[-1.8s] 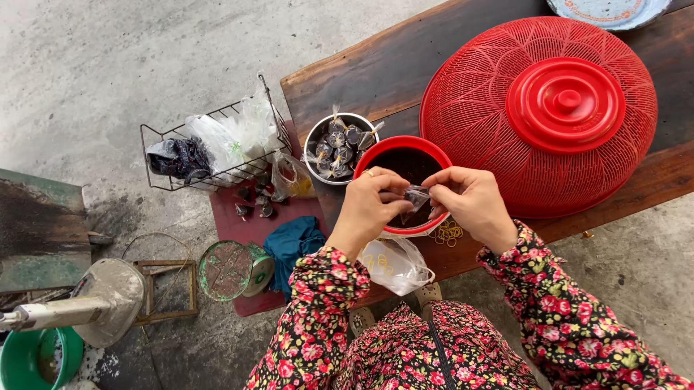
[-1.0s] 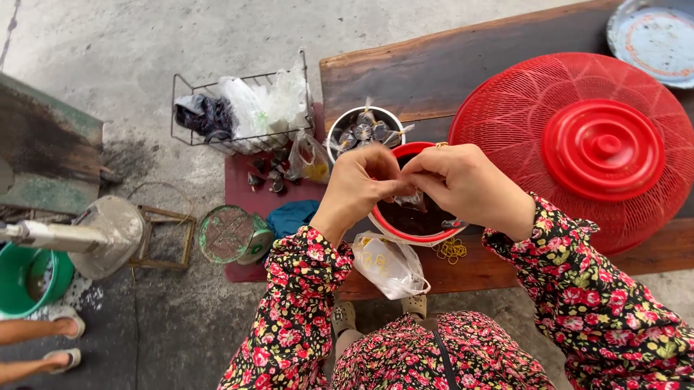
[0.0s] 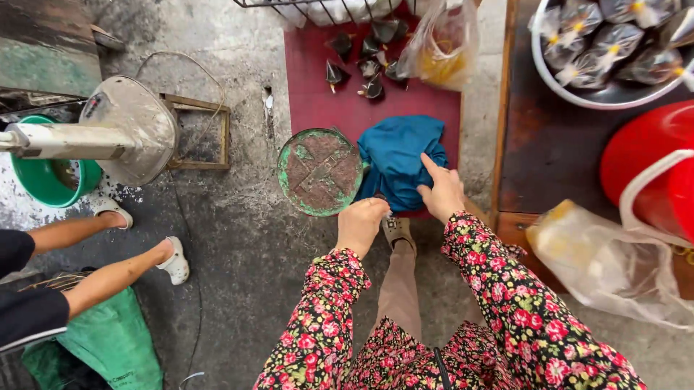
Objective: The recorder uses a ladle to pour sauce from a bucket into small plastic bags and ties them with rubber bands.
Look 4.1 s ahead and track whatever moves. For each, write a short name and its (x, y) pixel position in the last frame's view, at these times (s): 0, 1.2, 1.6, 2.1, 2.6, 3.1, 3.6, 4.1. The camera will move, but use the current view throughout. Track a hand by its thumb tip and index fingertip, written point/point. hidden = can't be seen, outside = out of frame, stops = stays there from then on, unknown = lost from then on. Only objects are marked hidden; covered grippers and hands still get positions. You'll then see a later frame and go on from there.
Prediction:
small clear sauce bag: hidden (401, 185) (386, 199) (538, 277) (685, 327) outside outside outside
left hand: (382, 210)/(385, 211) (382, 197)/(383, 195) (380, 195)/(379, 193) (523, 270)/(518, 266) (671, 315)/(658, 309) outside outside unknown
right hand: (420, 189)/(427, 155) (439, 205)/(442, 186) (571, 331)/(558, 305) (689, 270)/outside outside outside outside outside

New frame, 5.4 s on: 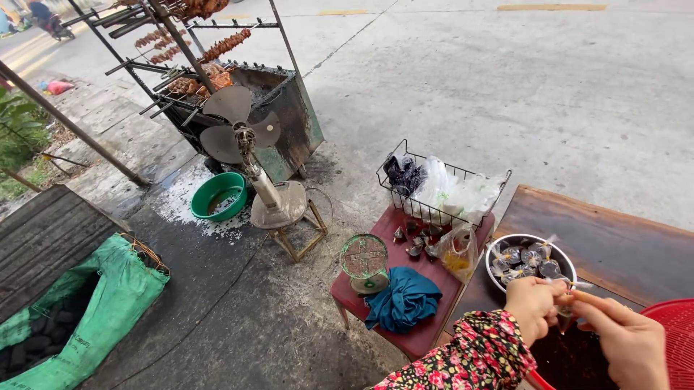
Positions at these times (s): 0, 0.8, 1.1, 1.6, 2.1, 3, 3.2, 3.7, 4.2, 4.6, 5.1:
small clear sauce bag: (565, 312) (563, 314) (549, 298) (548, 290) (541, 302) (511, 248) (498, 232) (506, 235) (501, 229) stops
translucent white carrier bag: (472, 375) (472, 375) (472, 375) (472, 375) (472, 375) (472, 375) (472, 375) (472, 375) (472, 375) (467, 363) (480, 352)
yellow rubber band: (570, 288) (579, 303) (571, 292) (558, 272) (546, 280) hidden hidden hidden hidden hidden hidden
left hand: (568, 282)/(558, 286) (567, 272)/(560, 274) (561, 267)/(558, 274) (556, 268)/(541, 268) (541, 267)/(539, 244) (523, 230)/(512, 171) (505, 218)/(504, 190) (504, 228)/(502, 225) (478, 288)/(483, 291) (463, 347)/(467, 335) (461, 331)/(462, 322)
right hand: (585, 306)/(576, 295) (581, 321)/(582, 318) (589, 293)/(586, 313) (578, 272)/(567, 265) (549, 292)/(540, 287) (515, 241)/(515, 236) (530, 238)/(532, 235) (596, 341)/(593, 338) (524, 383)/(523, 375) outside (485, 370)/(485, 366)

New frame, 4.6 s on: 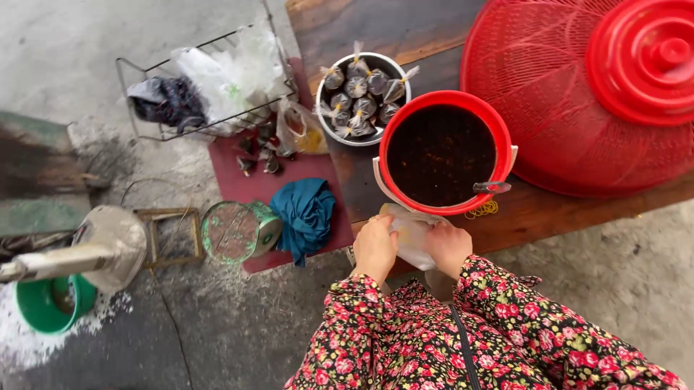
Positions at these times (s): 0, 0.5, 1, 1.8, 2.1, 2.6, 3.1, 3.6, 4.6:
small clear sauce bag: hidden (413, 221) (439, 210) (438, 227) (440, 214) (462, 275) (469, 281) (433, 174) (441, 177)
translucent white carrier bag: (411, 236) (412, 246) (444, 284) stops
left hand: (398, 232)/(392, 217) (385, 225)/(379, 214) (419, 228)/(415, 221) (429, 219)/(431, 221) (430, 198)/(418, 212) (446, 226)/(443, 222) (460, 235)/(451, 234) (438, 174)/(422, 182) (416, 173)/(417, 159)
right hand: (431, 238)/(437, 237) (427, 235)/(425, 230) (458, 208)/(456, 206) (451, 220)/(451, 226) (447, 215)/(442, 223) (468, 233)/(465, 228) (475, 234)/(472, 237) (447, 177)/(445, 158) (451, 205)/(447, 149)

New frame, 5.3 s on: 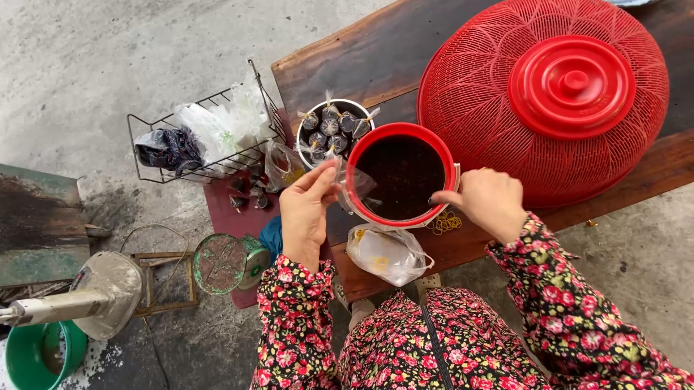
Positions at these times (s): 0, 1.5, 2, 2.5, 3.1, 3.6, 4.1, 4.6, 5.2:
small clear sauce bag: (354, 184) (347, 193) (349, 191) (356, 192) (379, 194) (377, 181) (360, 172) (353, 178) (373, 180)
metal ladle: (436, 200) (435, 170) (417, 166) (446, 185) (452, 174) (425, 179) (446, 160) (445, 173) (451, 160)
left hand: (331, 174)/(333, 164) (345, 192)/(342, 179) (355, 199)/(349, 179) (364, 202)/(353, 180) (391, 201)/(384, 190) (387, 191)/(375, 169) (372, 184)/(362, 163) (364, 189)/(354, 167) (385, 187)/(378, 171)
right hand: (436, 202)/(471, 197) (444, 199)/(441, 186) (445, 197)/(440, 181) (496, 171)/(487, 165) (533, 166)/(522, 153) (484, 226)/(486, 209) (482, 180)/(480, 162) (483, 168)/(476, 158) (519, 157)/(512, 138)

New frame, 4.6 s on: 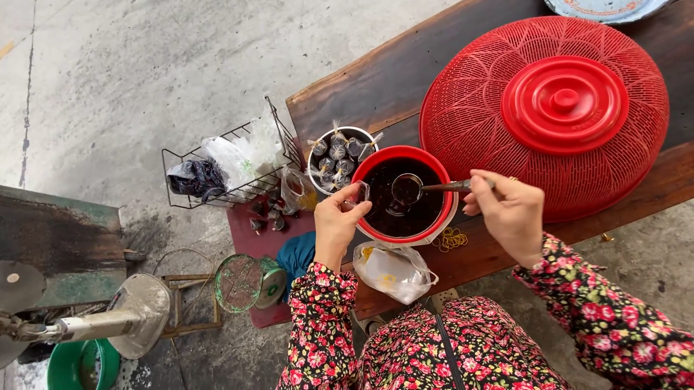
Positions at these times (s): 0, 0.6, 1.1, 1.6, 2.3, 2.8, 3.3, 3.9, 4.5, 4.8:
small clear sauce bag: (358, 195) (376, 196) (377, 189) (366, 192) (382, 182) (387, 182) (398, 186) (380, 197) (372, 203) (361, 213)
metal ladle: (442, 186) (444, 170) (441, 166) (433, 198) hidden hidden hidden hidden hidden hidden
left hand: (368, 205)/(358, 185) (388, 202)/(381, 188) (388, 199)/(383, 185) (375, 204)/(363, 183) (388, 196)/(376, 174) (389, 197)/(385, 191) (386, 189)/(385, 183) (370, 185)/(366, 176) (366, 207)/(362, 194) (355, 198)/(352, 192)
right hand: (477, 181)/(471, 171) (496, 165)/(491, 149) (515, 165)/(502, 151) (441, 193)/(440, 186) (396, 177)/(393, 181) (397, 169)/(397, 174) (395, 172)/(396, 172) (388, 176)/(391, 175) (379, 190)/(377, 193) (361, 202)/(365, 193)

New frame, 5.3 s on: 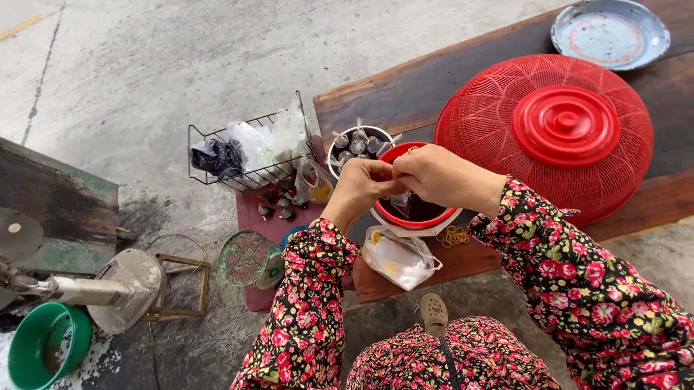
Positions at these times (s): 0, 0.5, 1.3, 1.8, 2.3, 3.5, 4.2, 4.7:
small clear sauce bag: (400, 203) (391, 199) (379, 218) (368, 212) (378, 213) (361, 209) (410, 142) (419, 151)
yellow rubber band: hidden hidden hidden hidden (464, 210) (368, 192) hidden hidden
left hand: (403, 187)/(402, 169) (397, 191)/(393, 186) (382, 206)/(378, 206) (372, 201)/(368, 201) (380, 205)/(377, 203) (354, 200)/(355, 201) (404, 112)/(402, 129) (385, 123)/(385, 136)
right hand: (402, 183)/(399, 180) (462, 217)/(459, 215) (448, 226)/(447, 221) unknown

